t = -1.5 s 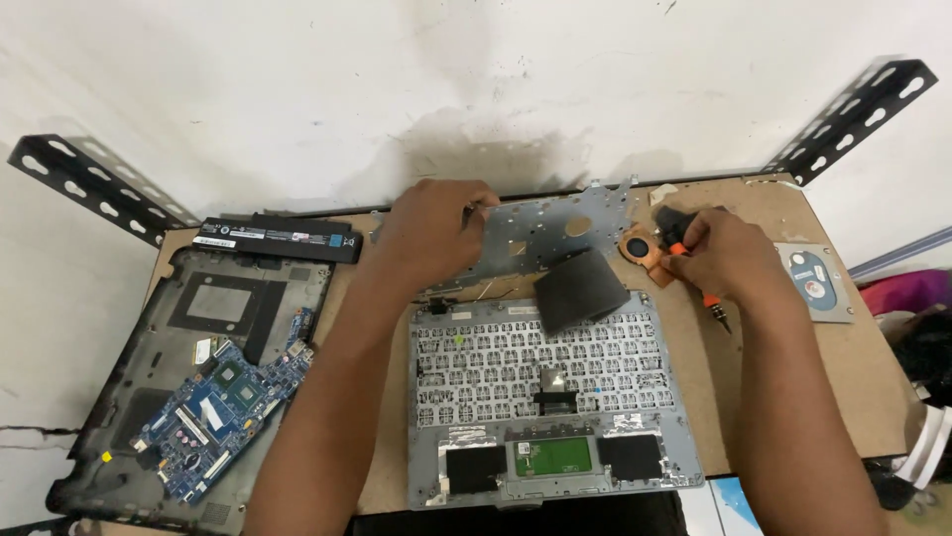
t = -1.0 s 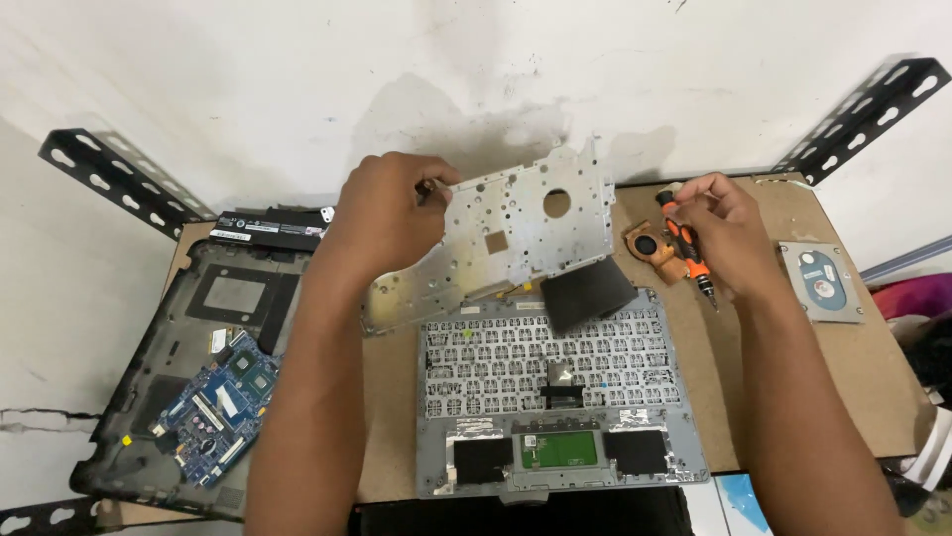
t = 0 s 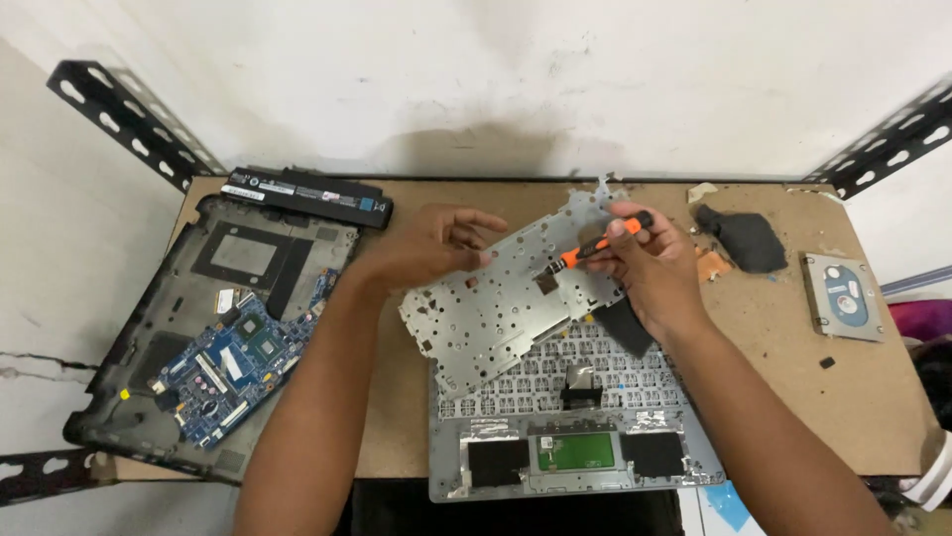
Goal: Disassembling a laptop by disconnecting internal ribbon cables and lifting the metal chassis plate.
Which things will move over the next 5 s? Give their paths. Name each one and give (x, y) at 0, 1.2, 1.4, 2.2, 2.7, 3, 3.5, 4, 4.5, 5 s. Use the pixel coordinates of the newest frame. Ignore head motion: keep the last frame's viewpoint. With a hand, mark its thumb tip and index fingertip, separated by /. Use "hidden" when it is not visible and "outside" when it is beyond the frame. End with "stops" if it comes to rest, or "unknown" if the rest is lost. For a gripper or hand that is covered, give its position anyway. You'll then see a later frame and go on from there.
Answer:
orange and black screwdriver: (598, 244) (549, 225) (540, 220) (545, 227) (544, 233) (548, 236) (549, 234) (544, 240) (545, 230) (538, 229)
left hand: (484, 259)/(503, 225) (493, 283)/(501, 265) (493, 278)/(500, 266) (492, 275)/(497, 266) (491, 276)/(497, 270) (490, 273)/(499, 268) (489, 275)/(499, 269) (490, 275)/(499, 267) (494, 275)/(499, 266) (495, 281)/(495, 266)
right hand: (616, 223)/(617, 209) (572, 198)/(556, 208) (567, 191)/(545, 205) (579, 208)/(547, 214) (567, 225)/(539, 225) (579, 229)/(548, 227) (581, 226)/(547, 225) (570, 230)/(549, 228) (512, 247)/(517, 240) (509, 240)/(512, 235)

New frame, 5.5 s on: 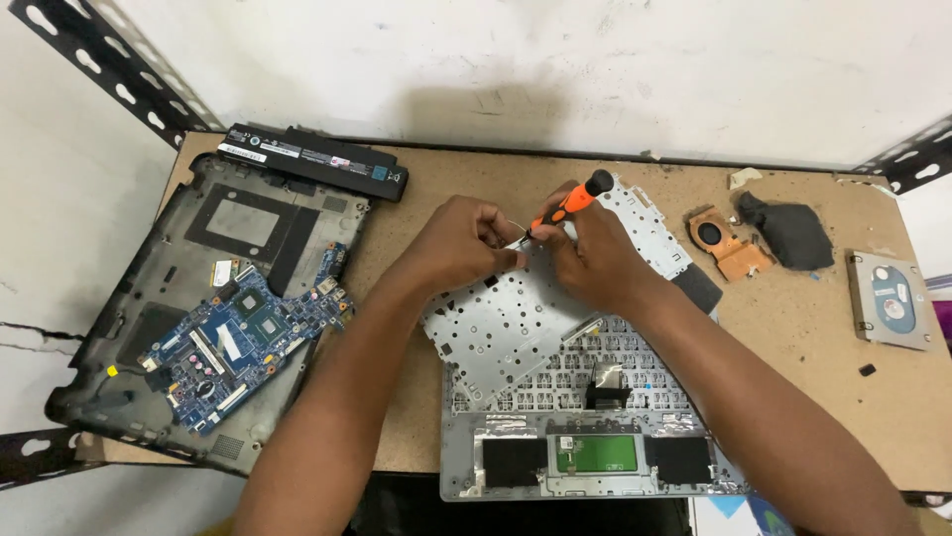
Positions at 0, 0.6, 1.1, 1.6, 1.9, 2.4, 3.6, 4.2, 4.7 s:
perforated silver metal plate: (549, 289) (550, 289) (550, 287) (543, 276) (543, 275) (543, 276) (535, 246) stops
orange and black screwdriver: (567, 208) (571, 208) (591, 206) (664, 180) (666, 170) (739, 142) (709, 416) (744, 373) (779, 236)
gray laptop keyboard chassis: (592, 400) (592, 400) (592, 400) (592, 400) (592, 400) (592, 400) (566, 362) stops
left hand: (522, 265)/(517, 248) (522, 264)/(518, 246) (522, 263)/(525, 246) (513, 241)/(520, 233) (503, 250)/(517, 222) (504, 264)/(514, 220) (521, 230)/(515, 192) (533, 224)/(528, 191) (528, 222)/(525, 194)
right hand: (532, 223)/(541, 214) (535, 221)/(539, 214) (560, 213)/(560, 208) (633, 185)/(622, 175) (636, 173)/(615, 175) (697, 144)/(678, 156) (691, 422)/(667, 432) (736, 377)/(698, 385) (768, 228)/(742, 235)

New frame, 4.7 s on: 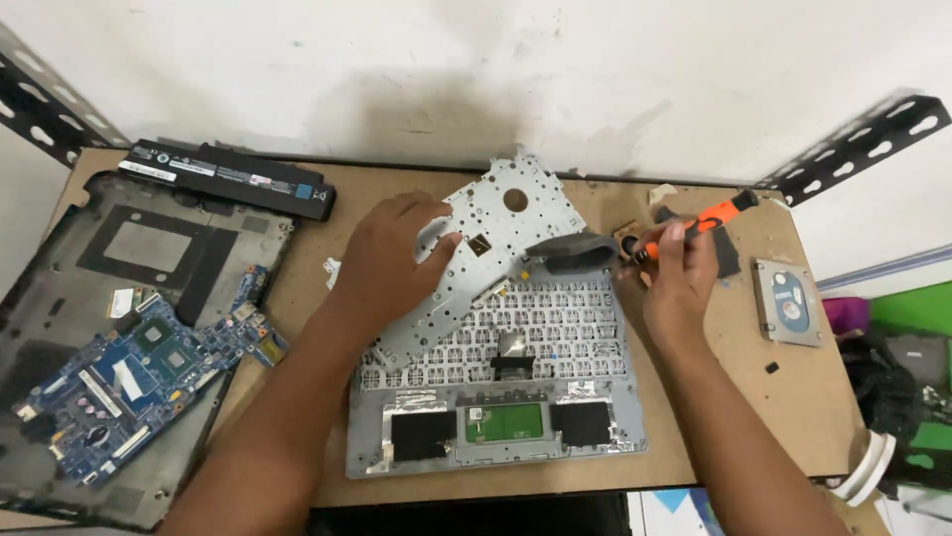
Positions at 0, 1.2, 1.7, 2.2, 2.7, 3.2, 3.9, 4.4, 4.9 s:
orange and black screwdriver: (690, 229) (676, 219) (646, 225) (689, 215) (705, 211) (829, 202) (744, 222) (664, 232) (661, 231)
dark gray foam sheet: (573, 252) (574, 229) (568, 242) (592, 229) (604, 217) (707, 217) (668, 187) (654, 204) (654, 204)
left hand: (458, 235)/(453, 208) (460, 233)/(455, 208) (464, 234)/(457, 210) (505, 258)/(453, 193) (502, 298)/(466, 198) (516, 297)/(472, 197) (525, 300)/(472, 211) (517, 296)/(472, 218) (515, 293)/(474, 219)
right hand: (679, 222)/(660, 231) (629, 225)/(632, 223) (592, 233)/(596, 227) (631, 217)/(631, 214) (667, 210)/(649, 216) (796, 181)/(769, 194) (717, 218)/(678, 227) (627, 238)/(622, 244) (627, 240)/(615, 246)

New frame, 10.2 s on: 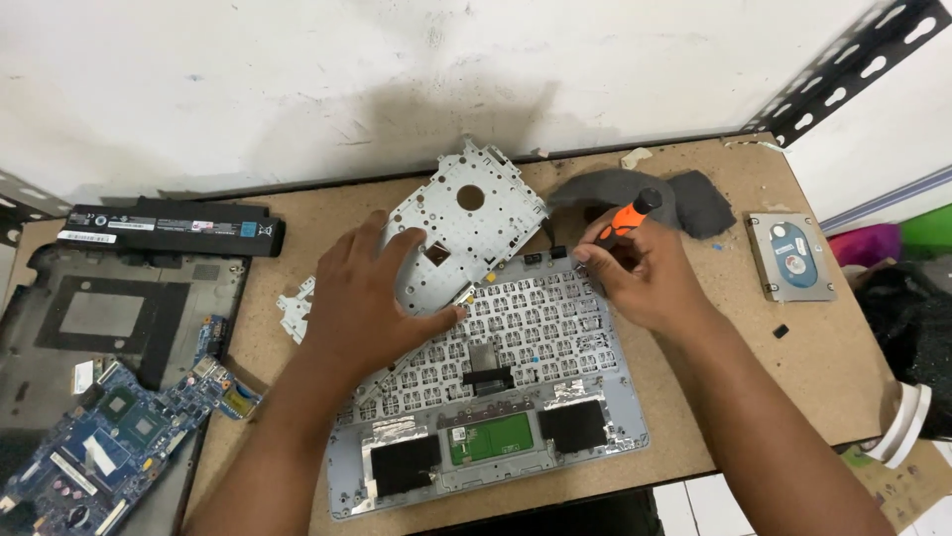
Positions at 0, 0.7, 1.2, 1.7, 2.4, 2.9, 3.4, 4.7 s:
orange and black screwdriver: (619, 226) (613, 223) (612, 218) (620, 224) (635, 208) (651, 199) (605, 217) (627, 232)
right hand: (581, 251)/(583, 252) (569, 252)/(575, 248) (572, 254)/(577, 246) (579, 253)/(571, 245) (593, 223)/(595, 227) (601, 220)/(602, 222) (581, 240)/(585, 245) (583, 241)/(581, 273)

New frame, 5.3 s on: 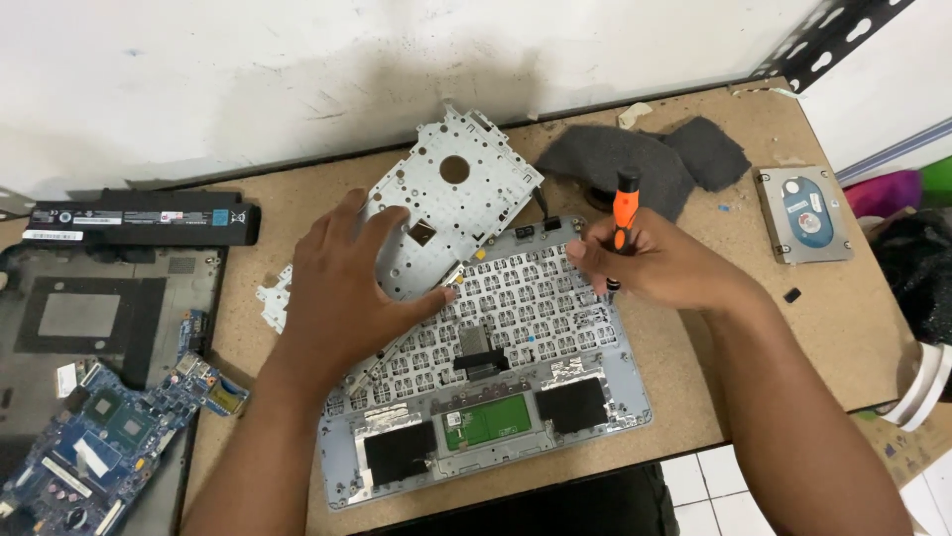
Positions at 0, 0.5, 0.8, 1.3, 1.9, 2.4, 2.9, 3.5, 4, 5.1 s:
orange and black screwdriver: (622, 231) (624, 230) (623, 229) (619, 237) (628, 243) (630, 244) (627, 238) (574, 270) (574, 262) (637, 254)
right hand: (568, 248)/(588, 286) (568, 248)/(589, 291) (565, 247)/(588, 291) (573, 247)/(586, 289) (577, 259)/(598, 297) (575, 272)/(610, 293) (575, 283)/(583, 285) (550, 329)/(541, 318) (560, 307)/(528, 270) (646, 289)/(667, 280)

